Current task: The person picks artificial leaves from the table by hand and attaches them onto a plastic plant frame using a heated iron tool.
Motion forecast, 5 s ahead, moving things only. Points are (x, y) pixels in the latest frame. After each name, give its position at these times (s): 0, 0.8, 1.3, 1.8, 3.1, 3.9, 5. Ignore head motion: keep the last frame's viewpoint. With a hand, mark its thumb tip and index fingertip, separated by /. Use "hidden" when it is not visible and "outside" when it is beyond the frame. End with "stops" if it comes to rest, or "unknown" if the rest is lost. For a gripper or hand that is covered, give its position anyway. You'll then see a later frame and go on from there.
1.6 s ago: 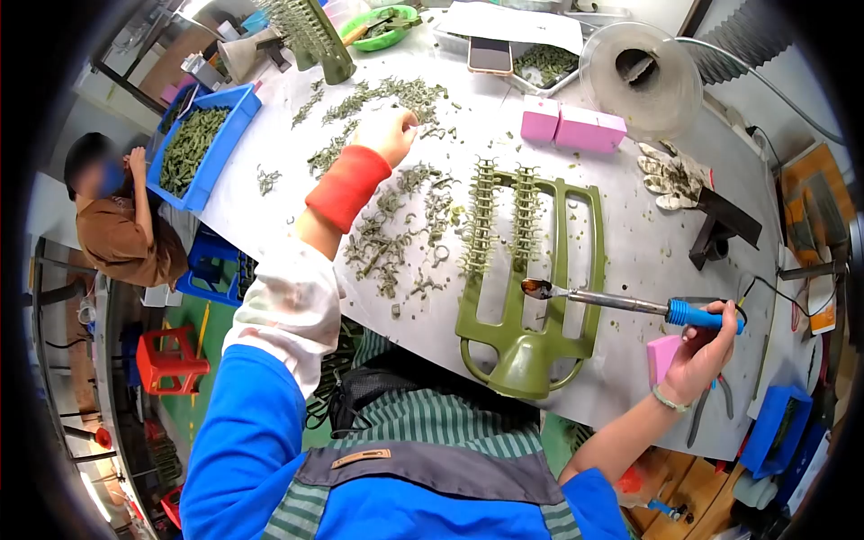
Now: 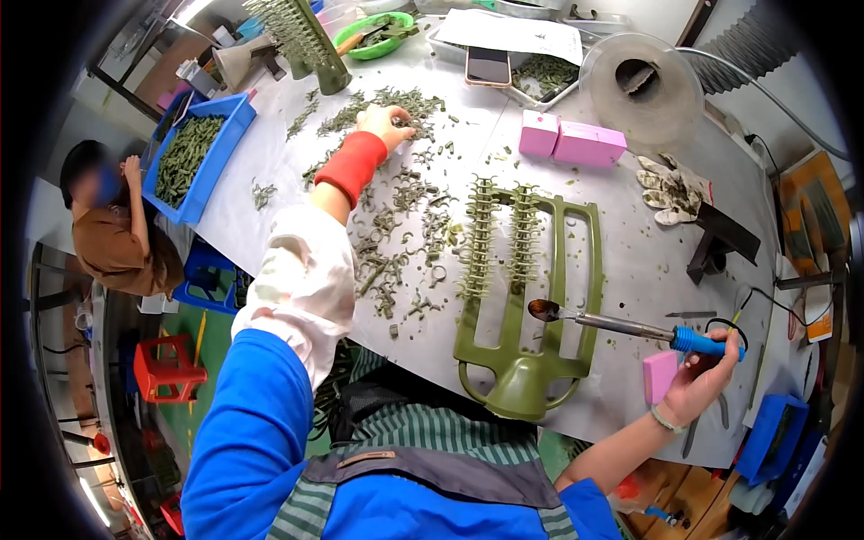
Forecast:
small green plastic leaf: hidden (518, 287) (530, 304) (519, 307) hidden hidden hidden
small green plastic leaf: hidden hidden hidden hidden (388, 142) (407, 150) (525, 309)
left hand: (410, 132)/(404, 120) (503, 293)/(521, 280) (521, 298)/(533, 289) (526, 275)/(531, 255) (380, 150)/(390, 140) (408, 152)/(403, 141) (517, 308)/(529, 300)
right hand: (739, 333)/(721, 337) (734, 329)/(714, 334) (720, 316)/(699, 321) (734, 329)/(715, 333) (740, 336)/(721, 340) (741, 337)/(723, 341) (730, 326)/(709, 331)

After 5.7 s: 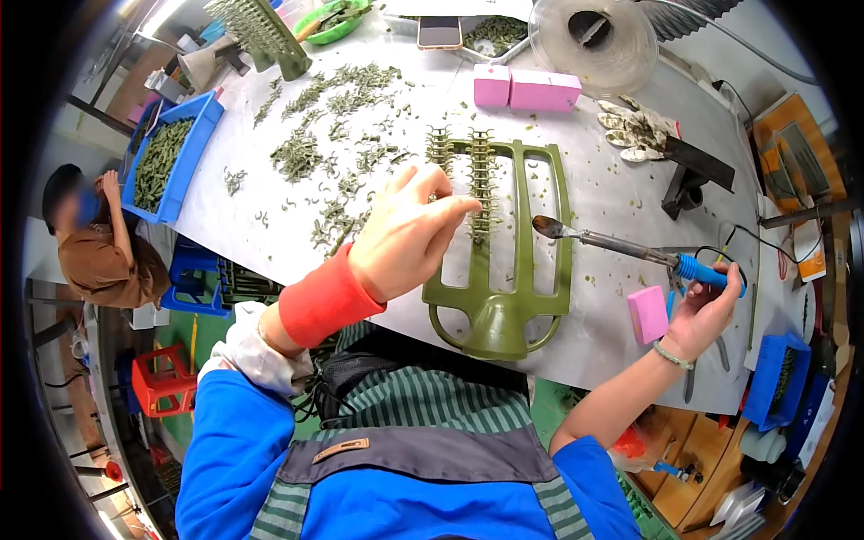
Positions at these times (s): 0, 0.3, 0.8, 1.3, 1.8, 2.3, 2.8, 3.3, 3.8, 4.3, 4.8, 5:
blue-handled soldering iron: (640, 251) (644, 247) (648, 239) (649, 235) (647, 211) (641, 208) (634, 197) (630, 200) (623, 195) (606, 187) (611, 196) (607, 200)
small green plastic leaf: hidden hidden hidden hidden hidden hidden hidden hidden (443, 107) (507, 137) (506, 139) (503, 143)
left hand: (449, 218)/(478, 207) (444, 204)/(479, 192) (442, 173)/(478, 162) (442, 143)/(473, 133) (427, 338)/(452, 301) (410, 331)/(408, 326) (308, 121)/(307, 118) (311, 115)/(313, 110) (424, 108)/(434, 97) (508, 135)/(512, 127) (508, 138)/(506, 126) (394, 74)/(391, 71)
right hand: (739, 266)/(722, 268) (739, 267)/(721, 268) (738, 266)/(722, 265) (738, 268)/(722, 266) (728, 262)/(713, 256) (721, 251)/(705, 247) (728, 238)/(709, 234) (725, 237)/(706, 236) (717, 220)/(698, 221) (687, 199)/(667, 203) (701, 209)/(683, 210) (703, 210)/(686, 215)

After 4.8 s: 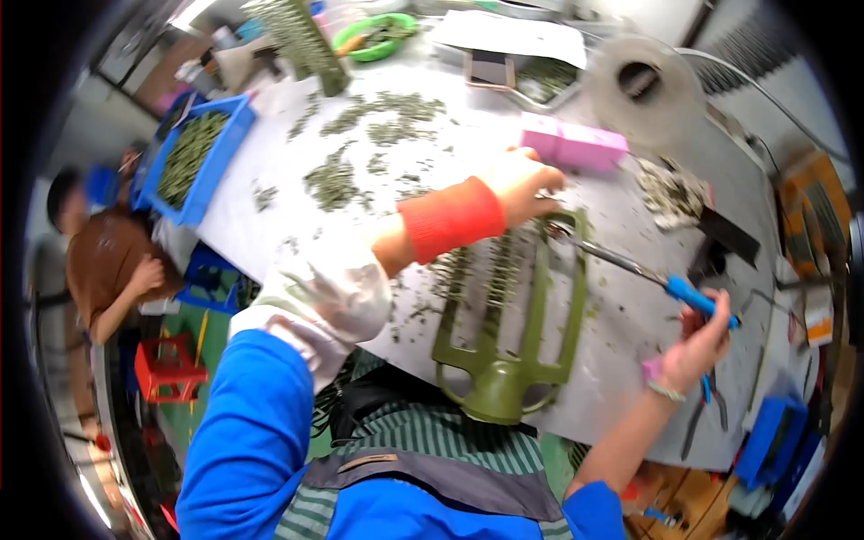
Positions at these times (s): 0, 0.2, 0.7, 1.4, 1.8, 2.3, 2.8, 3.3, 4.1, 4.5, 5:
small green plastic leaf: hidden hidden (374, 140) (416, 132) (552, 205) (552, 214) (544, 207) (544, 207) hidden hidden hidden
small green plastic leaf: hidden hidden hidden hidden hidden hidden hidden (376, 127) (553, 220) (545, 214) (545, 214)
left hand: (554, 203)/(553, 188) (443, 116)/(440, 111) (377, 142)/(368, 137) (411, 139)/(412, 131) (550, 207)/(555, 202) (549, 210)/(553, 209) (383, 114)/(380, 102) (376, 130)/(372, 125) (551, 222)/(556, 213) (527, 158)/(528, 151) (374, 148)/(373, 135)

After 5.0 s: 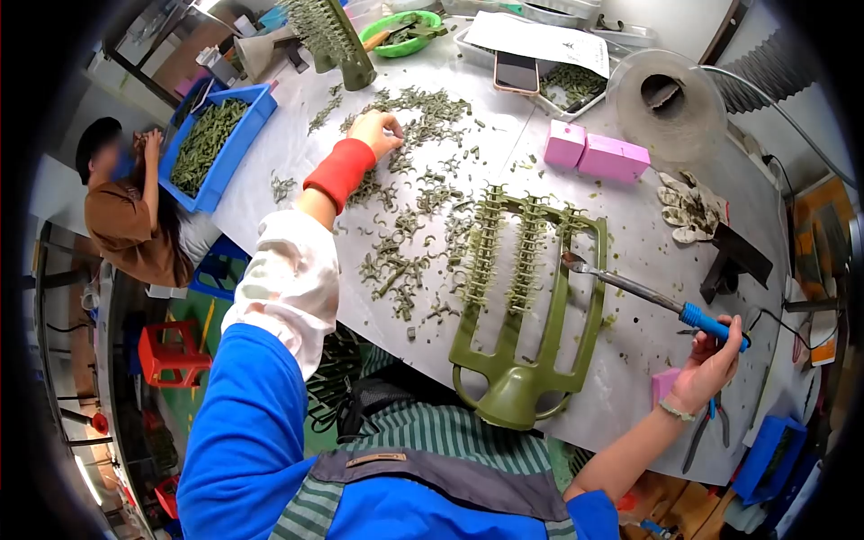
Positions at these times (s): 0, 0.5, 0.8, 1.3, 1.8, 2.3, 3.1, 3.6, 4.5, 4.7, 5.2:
small green plastic leaf: hidden (399, 143) (524, 189) (571, 236) (568, 229) (568, 229) hidden hidden hidden hidden hidden
small green plastic leaf: hidden hidden hidden hidden hidden (418, 152) (524, 196) (574, 247) (570, 235) hidden hidden
left hand: (397, 145)/(397, 132) (399, 147)/(393, 137) (519, 196)/(527, 185) (572, 237)/(578, 229) (488, 120)/(482, 117) (421, 162)/(414, 146) (515, 199)/(523, 191) (574, 248)/(581, 239) (426, 138)/(426, 128) stops

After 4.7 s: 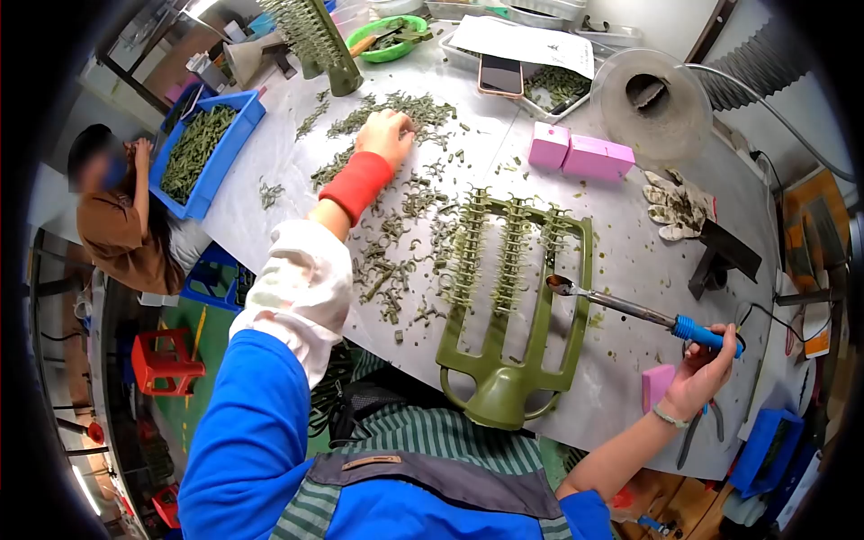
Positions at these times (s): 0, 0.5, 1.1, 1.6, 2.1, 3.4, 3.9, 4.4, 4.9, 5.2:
small green plastic leaf: hidden hidden hidden (409, 141) (552, 252) hidden hidden hidden hidden hidden
left hand: (408, 135)/(407, 130) (413, 140)/(413, 132) (413, 156)/(425, 142) (405, 141)/(411, 138) (549, 260)/(560, 248) (343, 185)/(352, 188) (333, 163)/(332, 161) (321, 204)/(326, 200) (326, 216)/(313, 207) (333, 201)/(317, 203)

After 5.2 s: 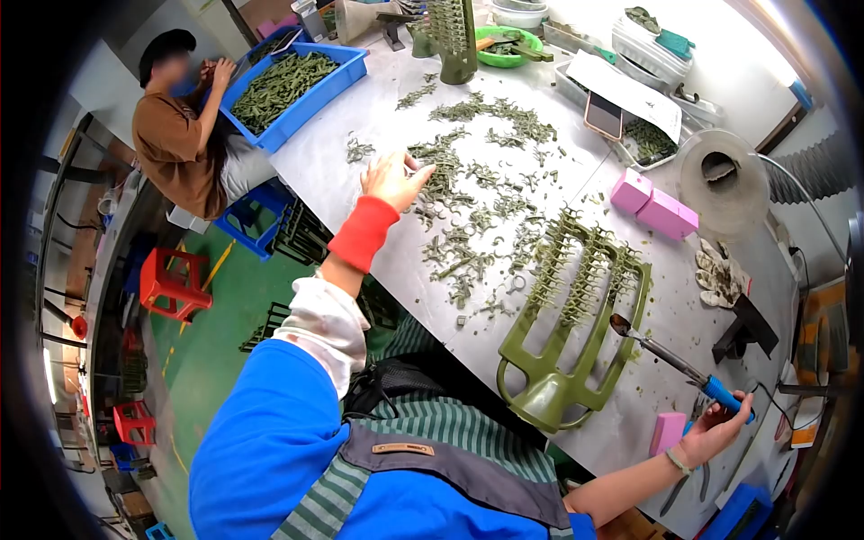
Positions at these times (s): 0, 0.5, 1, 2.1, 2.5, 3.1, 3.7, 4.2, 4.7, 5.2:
small green plastic leaf: hidden (429, 164) (622, 289) hidden hidden hidden hidden hidden hidden hidden
small green plastic leaf: hidden hidden hidden hidden hidden (410, 166) (512, 189) (626, 310) (621, 307) hidden
left hand: (431, 176)/(412, 173) (426, 167)/(422, 163) (618, 293)/(625, 285) (563, 177)/(562, 170) (424, 175)/(413, 166) (405, 166)/(408, 165) (507, 194)/(512, 181) (622, 309)/(630, 303) (618, 308)/(625, 304) (479, 210)/(474, 199)

